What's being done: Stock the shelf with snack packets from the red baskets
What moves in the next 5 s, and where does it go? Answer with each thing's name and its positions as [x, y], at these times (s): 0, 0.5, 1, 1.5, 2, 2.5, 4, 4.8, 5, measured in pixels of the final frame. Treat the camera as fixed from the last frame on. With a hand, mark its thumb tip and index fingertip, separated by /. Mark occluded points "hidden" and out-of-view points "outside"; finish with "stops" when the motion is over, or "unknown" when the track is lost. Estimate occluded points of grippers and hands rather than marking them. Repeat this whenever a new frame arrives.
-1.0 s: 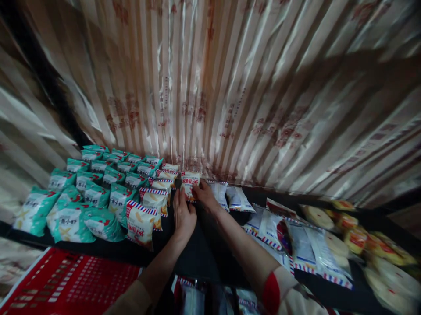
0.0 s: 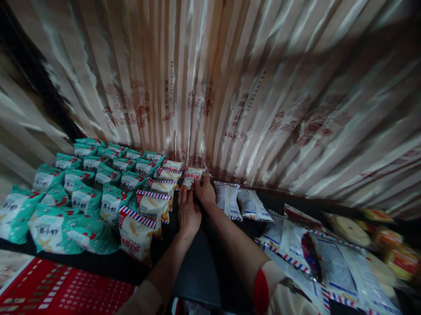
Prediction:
white and orange snack packet with striped edges: [193, 179] [198, 188] stops
white and orange snack packet with striped edges: [228, 200] [228, 200] [226, 195] [223, 196] [223, 209] [223, 260] [214, 239] [194, 183] [191, 184]
left hand: [192, 206]/[194, 190] [202, 217]/[205, 205] [225, 234]/[230, 210] [221, 223]/[223, 206] [219, 224]/[222, 217] [206, 251]/[211, 247] [203, 260]/[198, 242] [194, 217]/[192, 202] [192, 214]/[190, 200]
right hand: [197, 179]/[202, 176] [209, 189]/[210, 178] [231, 208]/[230, 194] [233, 211]/[229, 197] [237, 222]/[231, 209] [230, 307]/[229, 252] [220, 265]/[216, 246] [195, 195]/[202, 186] [195, 195]/[198, 186]

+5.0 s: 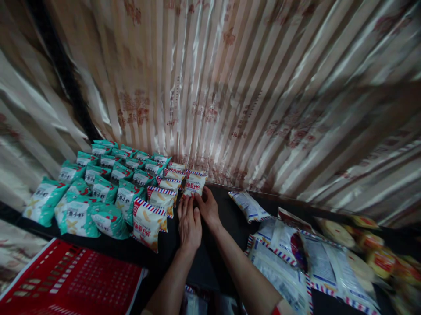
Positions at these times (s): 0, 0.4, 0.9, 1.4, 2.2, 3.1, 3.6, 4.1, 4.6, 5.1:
white and orange snack packet with striped edges: [249, 207] [249, 207] [249, 207] [242, 202] [245, 290] outside outside [216, 266] [196, 211] [193, 200]
left hand: [195, 209]/[193, 198] [194, 208]/[192, 198] [196, 210]/[195, 201] [200, 216]/[203, 209] [224, 279]/[226, 272] outside outside [206, 310]/[202, 298] [185, 251]/[188, 231] [186, 237]/[187, 215]
right hand: [197, 193]/[200, 186] [198, 194]/[200, 187] [210, 198]/[213, 189] [247, 217]/[251, 200] outside/[255, 307] outside outside [215, 284]/[216, 263] [193, 223]/[198, 213] [192, 211]/[197, 203]

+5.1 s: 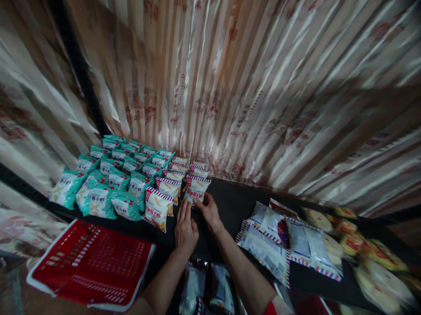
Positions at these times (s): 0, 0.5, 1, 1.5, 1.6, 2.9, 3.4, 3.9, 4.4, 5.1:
white and orange snack packet with striped edges: [264, 251] [264, 251] [264, 251] [264, 251] [259, 245] [250, 313] [219, 265] [199, 215] [192, 201] [191, 200]
left hand: [190, 220]/[191, 202] [190, 220]/[190, 200] [191, 220]/[193, 203] [202, 253]/[213, 245] [206, 268]/[218, 260] outside/[244, 307] [217, 283]/[211, 262] [191, 242]/[185, 220] [188, 232]/[186, 212] [187, 230]/[186, 208]
right hand: [195, 199]/[199, 193] [194, 197]/[197, 190] [201, 206]/[207, 196] [263, 268]/[267, 248] [271, 276]/[268, 252] outside/[256, 312] [224, 295]/[219, 267] [197, 227]/[199, 216] [191, 212]/[194, 203] [194, 208]/[202, 196]

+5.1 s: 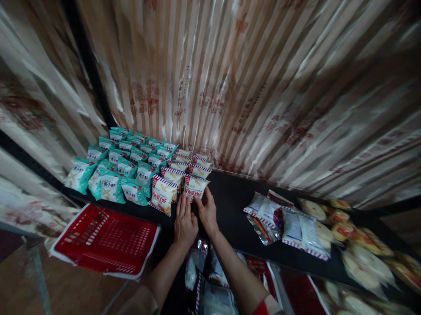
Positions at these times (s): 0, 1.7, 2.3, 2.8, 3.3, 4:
white and orange snack packet with striped edges: [262, 209] [262, 208] [246, 228] [233, 250] [230, 276] [204, 251]
left hand: [191, 214]/[190, 195] [206, 242]/[216, 234] [230, 253]/[238, 234] [220, 267]/[231, 249] [239, 293]/[236, 264] [200, 242]/[197, 222]
right hand: [197, 195]/[204, 184] [267, 220]/[265, 212] [261, 254]/[252, 242] [260, 286]/[254, 264] outside/[241, 285] [212, 268]/[206, 253]

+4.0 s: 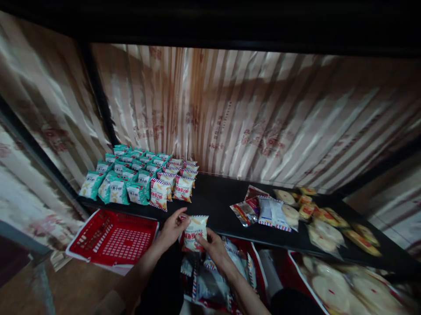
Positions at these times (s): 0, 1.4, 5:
white and orange snack packet with striped edges: [194, 233] [180, 197] [159, 186]
left hand: [188, 219]/[187, 209] [175, 225]/[180, 209] [170, 246]/[180, 237]
right hand: [197, 234]/[194, 230] [183, 204]/[191, 197] [164, 184]/[162, 181]

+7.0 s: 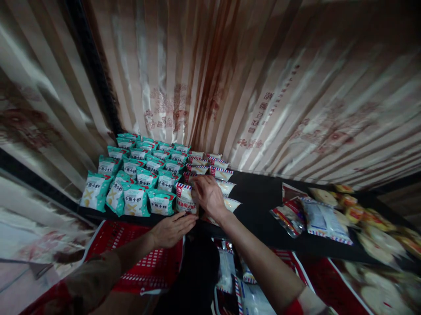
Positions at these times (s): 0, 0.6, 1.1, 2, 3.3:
right hand: [196, 183]/[191, 181] [196, 176]/[192, 172] [192, 173]/[190, 174] [197, 165]/[195, 164] [195, 166]/[193, 167]

